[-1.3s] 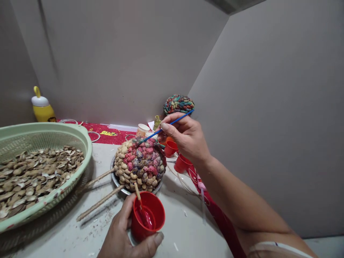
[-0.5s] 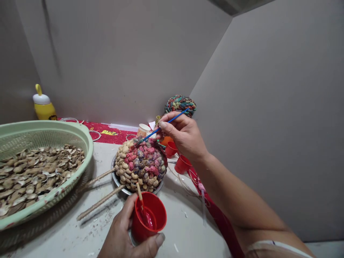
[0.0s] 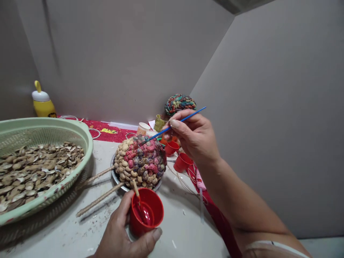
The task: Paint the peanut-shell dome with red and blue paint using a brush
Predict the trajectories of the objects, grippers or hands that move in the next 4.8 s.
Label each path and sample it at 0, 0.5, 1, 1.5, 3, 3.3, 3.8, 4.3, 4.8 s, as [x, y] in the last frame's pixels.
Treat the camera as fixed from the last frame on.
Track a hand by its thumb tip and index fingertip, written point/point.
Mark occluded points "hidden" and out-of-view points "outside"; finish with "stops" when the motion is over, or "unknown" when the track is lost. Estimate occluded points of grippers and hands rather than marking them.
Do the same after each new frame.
blue paintbrush: [172, 127] [182, 188] [185, 189] [180, 193] [185, 156] [155, 141] [169, 147] [166, 156] [158, 157]
right hand: [171, 121]/[172, 121] [175, 198]/[174, 194] [178, 199]/[178, 195] [174, 201]/[175, 198] [168, 157]/[171, 154] [147, 143]/[147, 143] [154, 150]/[153, 150] [150, 159]/[152, 161] [145, 159]/[146, 163]

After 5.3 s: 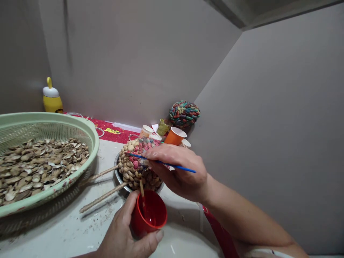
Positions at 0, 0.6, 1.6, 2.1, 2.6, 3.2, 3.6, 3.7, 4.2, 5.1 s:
blue paintbrush: [160, 163] [181, 162] [171, 140] [159, 127] [153, 125] [154, 122] [151, 124] [155, 121] [160, 121] [186, 166]
left hand: [155, 230]/[148, 197] [156, 230]/[146, 194] stops
right hand: [151, 163]/[147, 167] [165, 162]/[164, 159] [161, 142]/[159, 139] [155, 122]/[158, 122] [149, 120]/[152, 119] [148, 118]/[153, 116] [144, 120]/[150, 118] [147, 119]/[152, 117] [154, 118]/[158, 116] [178, 169]/[182, 167]

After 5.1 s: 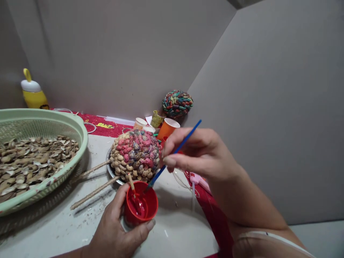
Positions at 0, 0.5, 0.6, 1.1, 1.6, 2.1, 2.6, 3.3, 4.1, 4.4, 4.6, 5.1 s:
blue paintbrush: [172, 156] [159, 186] [163, 183] [168, 163] [178, 141] [156, 119] [156, 117] [147, 117] [141, 118] [145, 114] [144, 116] [148, 116]
right hand: [164, 160]/[167, 157] [154, 198]/[153, 195] [157, 194]/[157, 192] [164, 159]/[168, 156] [175, 134]/[178, 133] [153, 112]/[157, 111] [153, 110]/[156, 109] [142, 111]/[147, 110] [134, 112]/[141, 110] [137, 109]/[143, 109] [138, 112]/[144, 111] [141, 113]/[147, 112]

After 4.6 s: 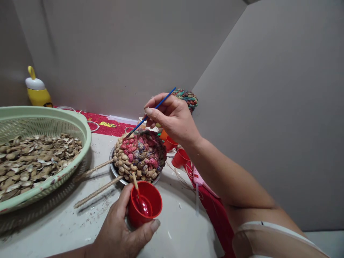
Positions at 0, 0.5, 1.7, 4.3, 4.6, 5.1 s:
blue paintbrush: [150, 114] [155, 114] [211, 211] [239, 148] stops
red cup of red paint: [145, 204] [146, 204] [147, 210] [159, 134] [160, 134] [163, 139]
left hand: [154, 220]/[141, 185] [155, 218]/[143, 187] [160, 230]/[146, 196] [168, 133]/[160, 128] [166, 134]/[157, 128] [176, 145]/[167, 136]
right hand: [144, 110]/[150, 109] [147, 111]/[153, 110] [204, 212]/[200, 200] [248, 141]/[241, 146] [247, 140]/[238, 146] [252, 140]/[239, 146]

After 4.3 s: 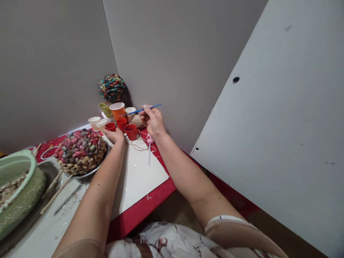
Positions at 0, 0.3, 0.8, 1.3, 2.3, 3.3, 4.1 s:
blue paintbrush: [142, 110] [141, 111] [140, 111] [142, 111] [125, 124] [133, 126] [127, 126]
red cup of blue paint: [131, 132] [131, 132] [131, 132] [130, 130] [116, 129] [122, 127] [120, 130]
peanut-shell dome with sticks: [81, 151] [81, 151] [81, 151] [81, 151] [81, 151] [87, 153] [88, 149]
left hand: [116, 124]/[109, 123] [114, 126]/[106, 125] [121, 130]/[113, 127] [132, 127]/[127, 125] [122, 135]/[111, 124] [69, 188]/[52, 170] [68, 180]/[66, 168]
right hand: [142, 103]/[143, 108] [141, 103]/[143, 109] [141, 102]/[142, 109] [141, 103]/[142, 109] [111, 139]/[119, 118] [112, 136]/[122, 119] [111, 139]/[120, 121]

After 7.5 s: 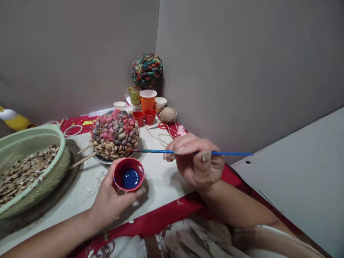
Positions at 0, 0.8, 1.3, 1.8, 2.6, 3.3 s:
blue paintbrush: [189, 153] [151, 170] [160, 160] [156, 158] [151, 147] [135, 137]
left hand: [142, 187]/[132, 165] [138, 187]/[138, 164] [142, 186]/[135, 163] [143, 184]/[137, 165] [136, 178]/[124, 161] [135, 178]/[124, 162]
right hand: [198, 152]/[176, 156] [140, 176]/[143, 179] [148, 165]/[150, 170] [148, 158]/[151, 165] [152, 136]/[153, 143] [128, 133]/[130, 137]

